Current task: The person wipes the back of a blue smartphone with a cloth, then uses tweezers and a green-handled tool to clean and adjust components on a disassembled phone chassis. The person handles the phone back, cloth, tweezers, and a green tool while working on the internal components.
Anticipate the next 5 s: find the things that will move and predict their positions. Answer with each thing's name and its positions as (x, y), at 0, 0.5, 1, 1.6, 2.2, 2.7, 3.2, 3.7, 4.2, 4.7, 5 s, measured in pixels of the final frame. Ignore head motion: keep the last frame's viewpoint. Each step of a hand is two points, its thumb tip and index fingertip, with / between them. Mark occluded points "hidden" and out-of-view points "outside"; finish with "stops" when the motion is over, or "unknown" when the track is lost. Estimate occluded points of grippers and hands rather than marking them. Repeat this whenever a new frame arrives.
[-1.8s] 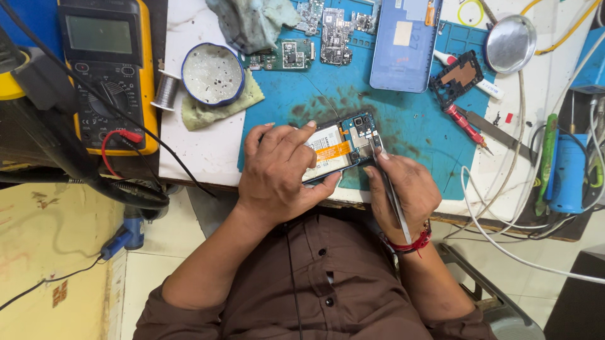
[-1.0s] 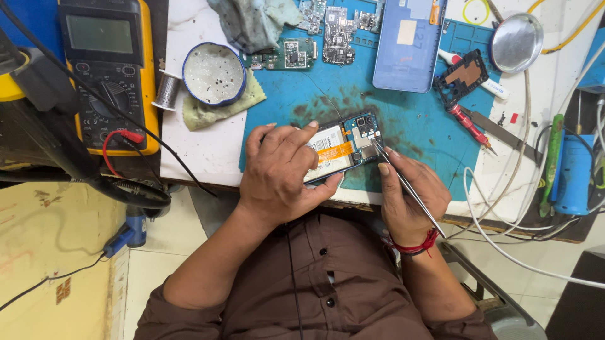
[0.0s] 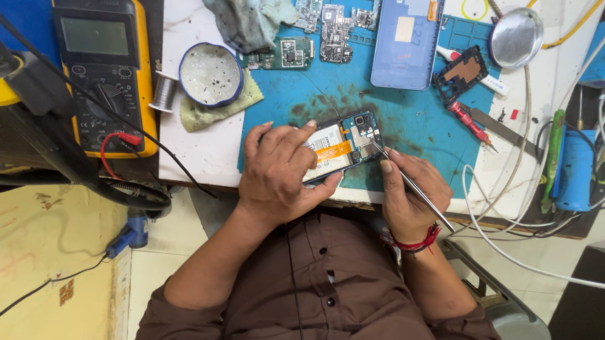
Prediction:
metal tweezers: (413, 186) (412, 186) (421, 178) (414, 189) (421, 193) (407, 193) (366, 186) (368, 235) (439, 189) (452, 142) (452, 142)
yellow-green cloth: (216, 110) (216, 110) (216, 110) (216, 110) (216, 110) (216, 110) (216, 110) (216, 110) (216, 110) (245, 83) (235, 97)
left hand: (336, 176)/(309, 163) (336, 175)/(309, 164) (335, 174)/(308, 164) (336, 181)/(328, 161) (328, 172)/(321, 167) (295, 124)/(293, 105) (327, 176)/(309, 125) (331, 239)/(308, 170) (267, 141)/(254, 127) (249, 96)/(243, 96) (226, 104)/(225, 100)
right hand: (386, 160)/(392, 151) (382, 158)/(389, 148) (388, 152)/(394, 145) (382, 178)/(381, 171) (390, 176)/(392, 167) (377, 172)/(387, 155) (337, 185)/(358, 149) (345, 242)/(342, 193) (413, 173)/(437, 154) (442, 165)/(472, 142) (406, 184)/(425, 170)

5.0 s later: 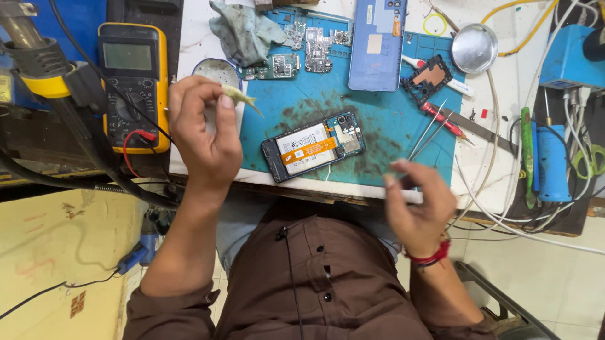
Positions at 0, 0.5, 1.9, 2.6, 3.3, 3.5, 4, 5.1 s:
yellow-green cloth: (234, 96) (333, 199) (346, 135) (348, 136) (356, 147) (353, 149) (356, 153) (354, 141)
left hand: (227, 101)/(226, 98) (320, 184)/(318, 179) (325, 169)/(309, 124) (325, 169)/(308, 131) (325, 169)/(306, 138) (325, 168)/(306, 140) (324, 170)/(305, 144) (324, 168)/(305, 149)
right hand: (388, 173)/(402, 157) (336, 214)/(333, 199) (345, 152)/(351, 152) (349, 156)/(350, 148) (358, 164)/(359, 155) (356, 166)/(356, 157) (358, 168)/(357, 158) (358, 157)/(358, 150)

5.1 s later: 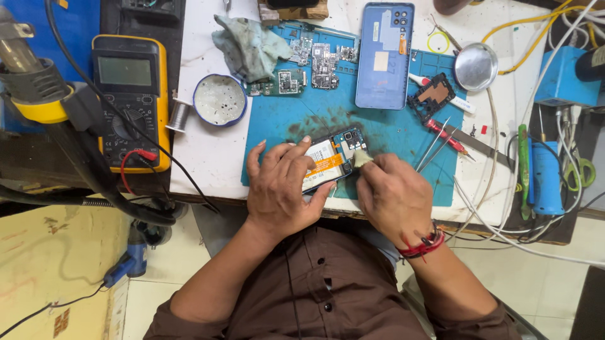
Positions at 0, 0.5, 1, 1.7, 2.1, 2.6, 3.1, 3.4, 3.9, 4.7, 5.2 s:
opened smartphone chassis with battery: (320, 162) (322, 160) (321, 161) (319, 162) (321, 158) (321, 159) (321, 161) (320, 164) (332, 163) (353, 162) (356, 164)
yellow-green cloth: (362, 159) (363, 155) (359, 154) (353, 154) (351, 159) (350, 160) (387, 166) (352, 188) (355, 137) (418, 145) (487, 118)
left hand: (330, 184)/(311, 165) (330, 183)/(310, 166) (330, 184)/(310, 166) (329, 186)/(311, 168) (330, 185)/(311, 168) (329, 185)/(310, 170) (330, 186)/(309, 171) (332, 188)/(308, 150) (331, 216)/(316, 183) (314, 200)/(312, 187) (327, 181)/(321, 128)
right hand: (365, 174)/(365, 167) (365, 169)/(361, 158) (364, 171)/(360, 158) (356, 167)/(352, 157) (350, 175)/(349, 169) (350, 174)/(350, 169) (387, 177)/(383, 171) (356, 203)/(354, 192) (359, 163)/(359, 148) (400, 167)/(427, 136) (437, 165)/(453, 176)

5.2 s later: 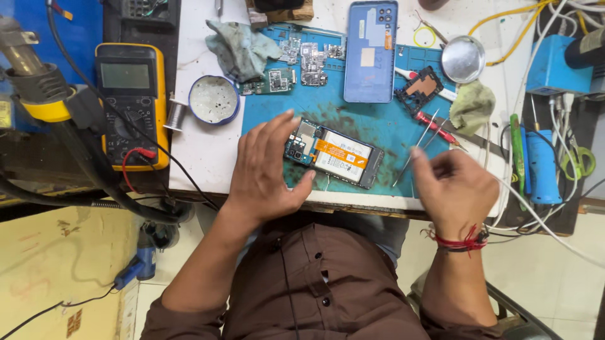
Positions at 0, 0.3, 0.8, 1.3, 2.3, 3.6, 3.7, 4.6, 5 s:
metal tweezers: (418, 147) (428, 132) (450, 156) (375, 179) (352, 168) (360, 173) stops
left hand: (308, 173)/(294, 121) (309, 172)/(294, 105) (320, 176)/(294, 117) (323, 178)/(293, 119) (321, 178)/(305, 152) stops
right hand: (419, 151)/(436, 162) (430, 148)/(437, 152) (460, 152)/(465, 150) (357, 166)/(363, 145) (335, 158)/(338, 153) (337, 162)/(341, 158) stops

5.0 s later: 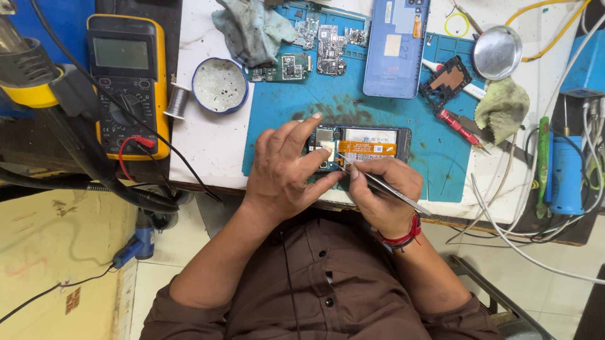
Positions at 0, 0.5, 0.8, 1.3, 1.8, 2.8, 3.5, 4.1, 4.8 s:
metal tweezers: (387, 186) (386, 186) (386, 186) (396, 185) (390, 187) (385, 176) (386, 205) (303, 197) (254, 127)
left hand: (338, 179)/(324, 154) (337, 179)/(325, 154) (338, 179)/(325, 154) (339, 179)/(324, 155) (339, 179)/(323, 154) (341, 177)/(324, 153) (345, 187)/(350, 165) (316, 190)/(315, 181) (299, 147)/(296, 140)
right hand: (356, 168)/(360, 163) (354, 169)/(356, 163) (353, 169)/(355, 163) (362, 166)/(365, 161) (359, 165)/(363, 161) (359, 158)/(363, 150) (351, 183)/(367, 176) (350, 211)/(372, 185) (594, 151)/outside

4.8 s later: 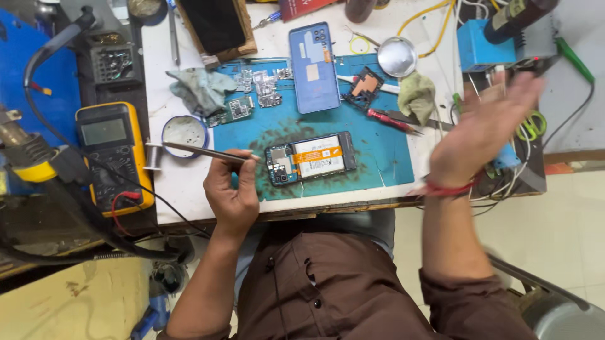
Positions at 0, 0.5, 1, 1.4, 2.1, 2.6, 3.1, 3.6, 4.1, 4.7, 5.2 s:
metal tweezers: (210, 152) (223, 145) (235, 147) (234, 152) (249, 154) stops
green-handled soldering iron: (573, 59) (535, 88) (501, 115) (433, 155) (352, 176) (337, 165) (335, 165) (335, 167) stops
left hand: (251, 160)/(248, 155) (259, 150)/(255, 142) (267, 152)/(263, 144) (266, 155)/(261, 149) (274, 154)/(269, 150) stops

